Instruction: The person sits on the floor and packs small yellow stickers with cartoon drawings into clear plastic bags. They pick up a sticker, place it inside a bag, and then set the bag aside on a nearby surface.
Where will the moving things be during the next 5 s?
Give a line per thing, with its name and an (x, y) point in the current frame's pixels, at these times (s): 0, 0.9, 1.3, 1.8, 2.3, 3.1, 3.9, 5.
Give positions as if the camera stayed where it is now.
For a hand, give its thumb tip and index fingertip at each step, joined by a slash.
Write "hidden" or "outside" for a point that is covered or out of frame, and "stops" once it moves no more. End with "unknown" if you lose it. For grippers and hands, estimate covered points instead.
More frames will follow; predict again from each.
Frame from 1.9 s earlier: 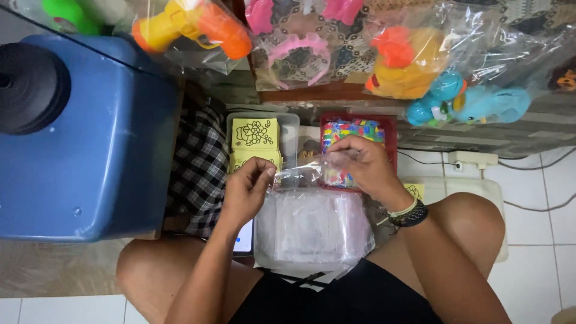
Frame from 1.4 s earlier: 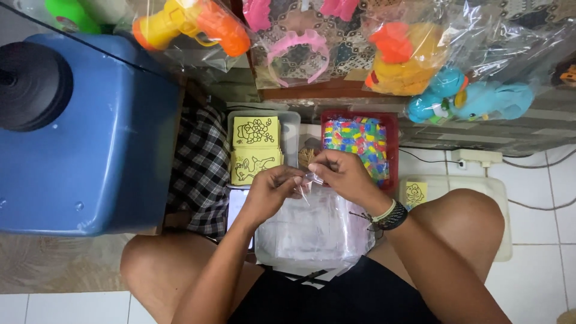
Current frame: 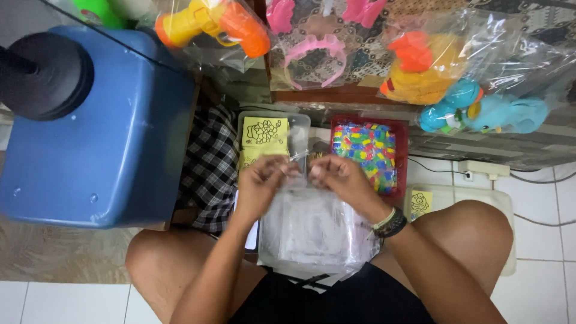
clear plastic bag: (301, 176) (233, 139) (234, 138) (242, 142) (278, 168) (307, 181) (305, 179) (284, 166)
yellow flower sticker: (265, 132) (265, 132) (266, 130) (277, 132) (337, 149) (325, 145) (305, 185) (285, 173)
left hand: (289, 168)/(288, 158) (256, 154)/(248, 144) (252, 154)/(243, 144) (255, 159)/(247, 150) (284, 175)/(279, 163) (307, 193)/(308, 179) (306, 187)/(303, 182) (289, 172)/(283, 174)
right hand: (312, 173)/(310, 165) (280, 145)/(276, 131) (281, 135)/(284, 137) (298, 130)/(299, 135) (358, 156)/(351, 131) (340, 148)/(344, 118) (318, 178)/(313, 163) (373, 174)/(370, 158)

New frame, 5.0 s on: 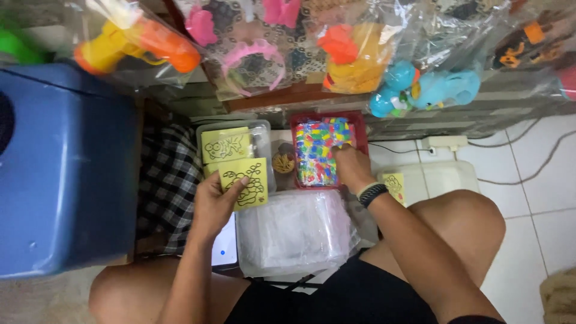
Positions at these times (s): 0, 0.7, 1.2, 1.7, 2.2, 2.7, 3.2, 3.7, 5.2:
clear plastic bag: (242, 176) (247, 176) (268, 178) (275, 182) (265, 179) (236, 170) (236, 171) (238, 172) (270, 180)
yellow flower sticker: (244, 183) (248, 183) (268, 182) (275, 187) (265, 182) (238, 176) (238, 176) (241, 178) (269, 186)
strip of colored packets: hidden hidden (307, 146) (285, 175) (268, 184) (250, 174) (251, 173) (253, 175) (274, 187)
left hand: (248, 180)/(243, 183) (254, 183)/(249, 180) (259, 189)/(258, 179) (265, 195)/(266, 188) (266, 187)/(261, 175) (242, 176)/(238, 171) (241, 174)/(238, 173) (244, 177)/(241, 173) (266, 190)/(265, 185)
right hand: (340, 166)/(334, 151) (345, 159)/(342, 155) (315, 145)/(310, 139) (291, 170)/(289, 167) (296, 151)/(287, 140) (290, 177)/(285, 175) (288, 168)/(285, 169) (287, 162)/(284, 164) (275, 161)/(272, 156)

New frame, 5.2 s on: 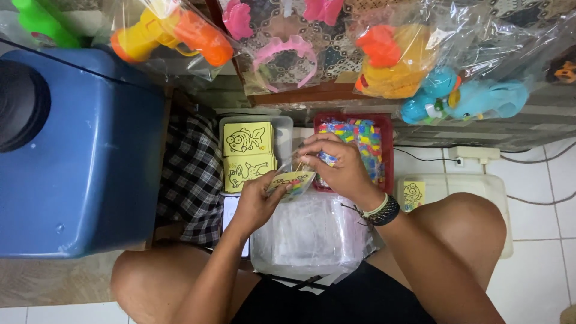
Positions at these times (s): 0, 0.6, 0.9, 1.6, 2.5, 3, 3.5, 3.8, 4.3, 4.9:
clear plastic bag: (292, 177) (292, 180) (288, 182) (287, 174) (285, 171) (283, 180) (287, 183) (284, 177) (431, 145) (512, 243)
yellow flower sticker: (292, 183) (291, 186) (288, 187) (288, 180) (283, 182) (283, 180) (287, 183) (284, 177) (431, 145) (512, 243)
strip of colored packets: (296, 184) (296, 188) (298, 187) (297, 189) (291, 195) (287, 192) (295, 198) (295, 191) (401, 224) (499, 255)
left hand: (288, 187)/(288, 182) (289, 190)/(287, 183) (291, 188)/(290, 182) (285, 187)/(279, 161) (275, 175)/(278, 160) (268, 174)/(272, 166) (272, 178)/(269, 180) (269, 175)/(264, 174) (288, 211)/(286, 205) (257, 224)/(265, 209)
right hand: (302, 158)/(299, 153) (306, 159)/(302, 154) (293, 166)/(289, 162) (299, 165)/(301, 161) (305, 168)/(312, 125) (304, 169)/(301, 163) (305, 160)/(305, 155) (301, 167)/(302, 163) (455, 150)/(465, 146) (521, 252)/(527, 248)

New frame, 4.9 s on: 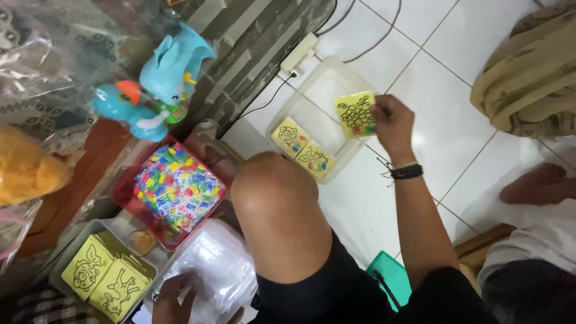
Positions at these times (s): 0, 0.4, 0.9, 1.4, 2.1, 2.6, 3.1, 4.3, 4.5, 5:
clear plastic bag: (356, 114) (315, 127) (291, 138) stops
yellow flower sticker: (356, 114) (315, 127) (291, 138) stops
strip of colored packets: (363, 129) (322, 139) hidden hidden hidden hidden hidden hidden hidden hidden
clear plastic bag: hidden hidden hidden hidden hidden (170, 279) (144, 293) (124, 296) (118, 295) (105, 304)
left hand: (195, 294)/(190, 277) (211, 295)/(196, 284) (212, 295)/(193, 288) (208, 284)/(208, 278) (180, 306)/(184, 290) (188, 301)/(191, 290) (147, 300)/(143, 287) (117, 312)/(102, 299) (116, 306)/(116, 294) (124, 302)/(120, 296)
right hand: (374, 108)/(374, 102) (326, 120)/(322, 115) (301, 139)/(301, 126) (320, 149)/(317, 142) (168, 322)/(147, 309) (169, 257)/(168, 259) (126, 282)/(123, 275) (130, 287)/(130, 285) (109, 288)/(118, 287) (103, 317)/(74, 306)

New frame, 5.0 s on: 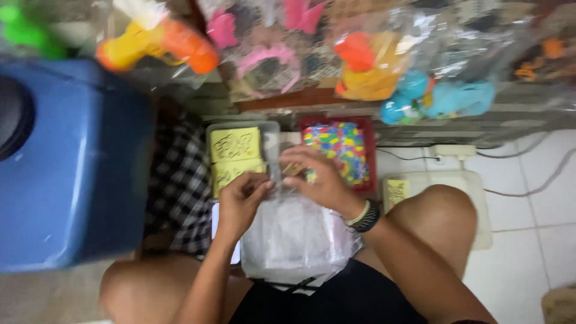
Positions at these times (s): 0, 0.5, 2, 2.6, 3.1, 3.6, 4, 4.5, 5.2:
clear plastic bag: (275, 176) (285, 176) (257, 167) (265, 165) (265, 169) (212, 147) (206, 150) (216, 152) (290, 188)
yellow fish sticker: (236, 144) (236, 144) (236, 144) (236, 144) (236, 144) (236, 144) (236, 144) (286, 146) (294, 144)
left hand: (273, 185)/(268, 179) (276, 195)/(276, 186) (263, 183)/(262, 175) (264, 183)/(264, 178) (273, 183)/(271, 176) (225, 166)/(225, 159) (217, 168)/(217, 162) (230, 169)/(228, 161) (282, 195)/(284, 186)
right hand: (284, 183)/(279, 159) (292, 189)/(292, 189) (343, 174)/(344, 164) (350, 169)/(344, 158) (347, 146)/(346, 144) (270, 164)/(268, 164) (244, 155)/(248, 149) (295, 157)/(295, 137) (313, 144)/(315, 116)

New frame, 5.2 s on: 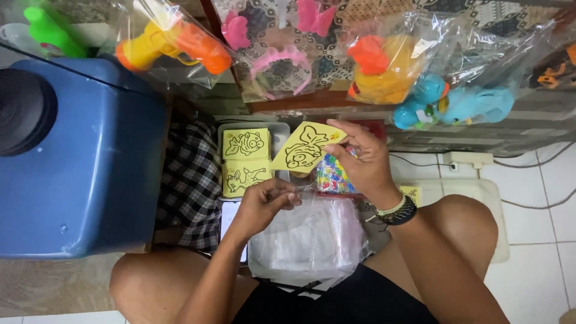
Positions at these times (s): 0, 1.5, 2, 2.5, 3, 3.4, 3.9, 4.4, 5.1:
clear plastic bag: (301, 192) (293, 185) (291, 196) (272, 180) (274, 180) (294, 189) (297, 196) (293, 193) (293, 193)
yellow fish sticker: (308, 148) (294, 191) (291, 204) (273, 188) (275, 187) (292, 197) stops
strip of colored packets: hidden hidden hidden hidden hidden (312, 171) (312, 182) (312, 180) (297, 180)
left hand: (293, 197)/(295, 189) (289, 198)/(289, 198) (288, 200)/(291, 185) (269, 185)/(269, 174) (270, 183)/(269, 173) (286, 196)/(286, 188) (289, 199)/(291, 195) (285, 199)/(285, 188) (291, 195)/(291, 184)
right hand: (327, 149)/(331, 121) (305, 175)/(297, 167) (299, 180)/(300, 179) (351, 179)/(354, 161) (365, 163)/(360, 156) (323, 168)/(321, 167) (311, 182)/(310, 180) (308, 179)/(305, 173) (298, 179)/(295, 172)

